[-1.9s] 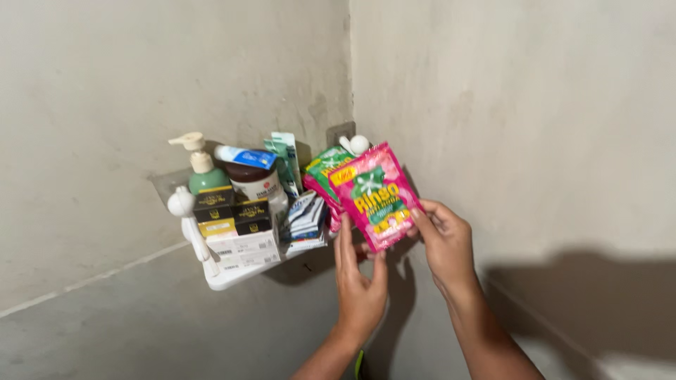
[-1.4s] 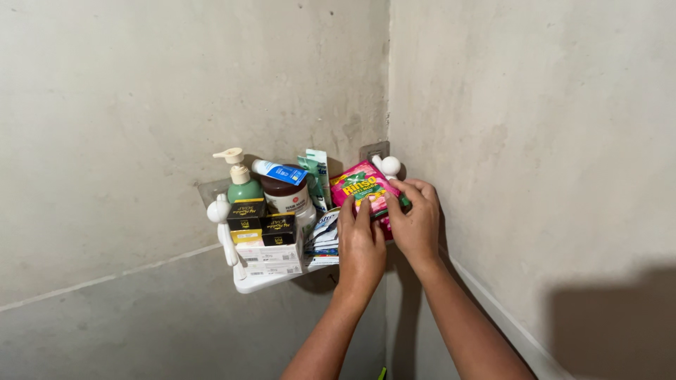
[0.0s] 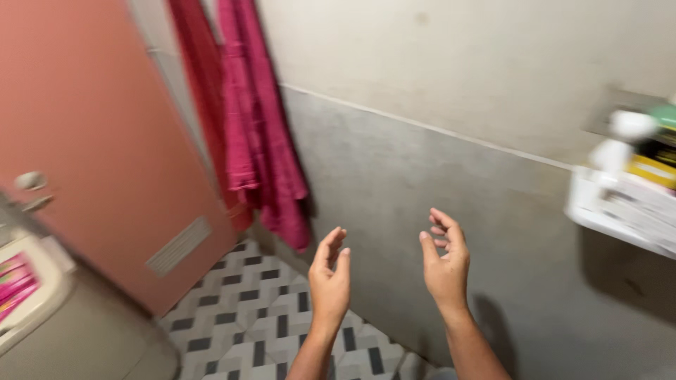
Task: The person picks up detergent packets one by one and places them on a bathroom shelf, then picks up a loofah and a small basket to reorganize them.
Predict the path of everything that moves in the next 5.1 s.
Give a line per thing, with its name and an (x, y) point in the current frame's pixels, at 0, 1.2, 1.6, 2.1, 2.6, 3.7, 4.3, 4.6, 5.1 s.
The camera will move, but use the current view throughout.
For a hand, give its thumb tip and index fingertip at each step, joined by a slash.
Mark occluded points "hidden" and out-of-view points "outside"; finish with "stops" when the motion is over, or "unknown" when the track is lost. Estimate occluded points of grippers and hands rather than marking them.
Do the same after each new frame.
white Molto sachet: hidden outside outside outside outside outside (60, 225) (125, 214) (191, 231)
left hand: (346, 249)/(339, 229) (19, 365)/outside (27, 307)/(5, 306) outside outside outside (30, 218)/(35, 212) (101, 204)/(106, 203) (169, 215)/(179, 219)
right hand: (424, 233)/(434, 210) (98, 294)/(90, 271) (78, 250)/(68, 234) (52, 241)/(41, 231) outside outside (47, 216)/(47, 217) (116, 203)/(114, 207) (198, 219)/(187, 223)

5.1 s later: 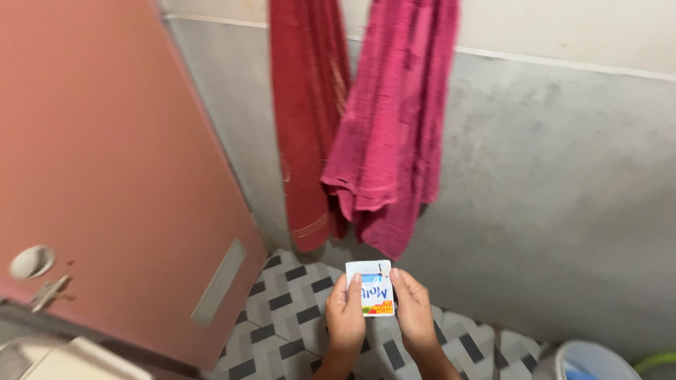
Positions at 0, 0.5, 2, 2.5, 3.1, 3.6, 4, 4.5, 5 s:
white Molto sachet: (370, 288) (421, 303) outside outside outside outside outside outside outside
left hand: (355, 278)/(368, 279) (410, 287)/(418, 304) outside outside outside outside outside outside outside
right hand: (397, 274)/(378, 282) (435, 325)/(425, 323) outside outside outside outside outside outside outside

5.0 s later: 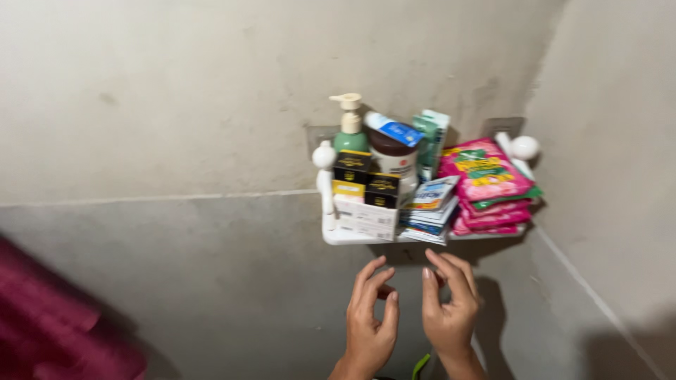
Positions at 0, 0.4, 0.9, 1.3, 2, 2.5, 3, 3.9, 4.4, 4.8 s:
left hand: (392, 294)/(390, 271) (288, 322)/(281, 300) outside outside outside outside outside unknown
right hand: (428, 271)/(432, 253) (337, 295)/(334, 278) (119, 367)/(106, 339) outside outside outside outside outside outside outside

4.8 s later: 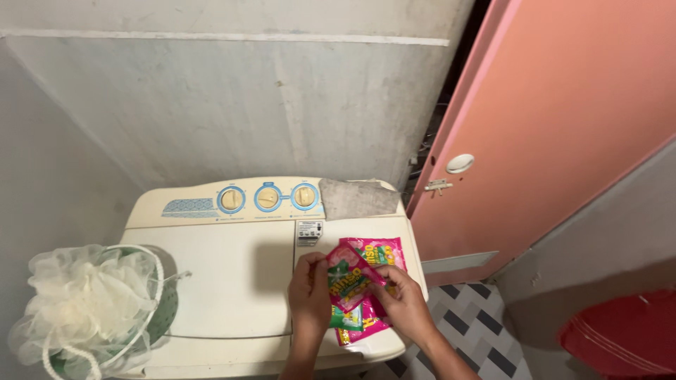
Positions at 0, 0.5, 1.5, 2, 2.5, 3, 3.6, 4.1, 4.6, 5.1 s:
pink Rinso detergent packet: (350, 277) (464, 288) outside hidden hidden hidden hidden hidden hidden hidden
left hand: (322, 263)/(327, 262) (446, 315)/(447, 305) outside outside unknown
right hand: (372, 287)/(370, 279) (495, 321)/(490, 313) outside unknown

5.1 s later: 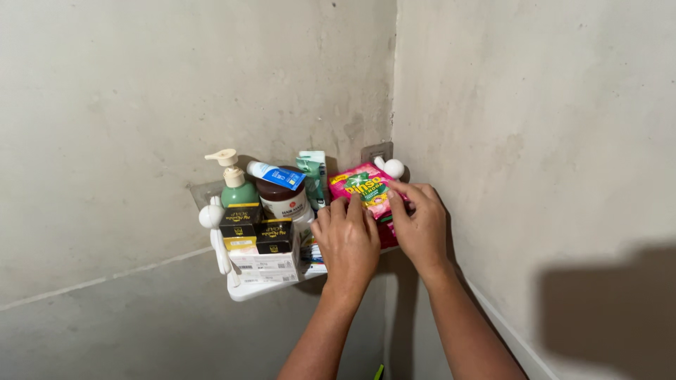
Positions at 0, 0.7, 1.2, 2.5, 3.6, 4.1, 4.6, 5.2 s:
left hand: (366, 211)/(357, 194) (363, 228)/(351, 204) (265, 327)/(252, 303) unknown
right hand: (391, 193)/(392, 180) (394, 218)/(401, 194) (327, 294)/(326, 280) unknown

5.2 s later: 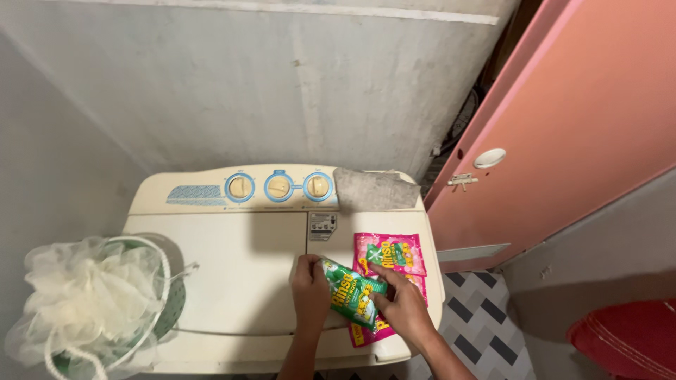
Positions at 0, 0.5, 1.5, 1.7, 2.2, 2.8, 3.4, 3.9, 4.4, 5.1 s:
green Rinso detergent packet: (350, 291) (404, 297) outside outside outside outside hidden hidden hidden hidden
left hand: (317, 262)/(319, 261) (368, 262)/(375, 263) outside outside outside outside unknown
right hand: (374, 299)/(373, 267) (430, 287)/(420, 287) outside outside outside outside unknown

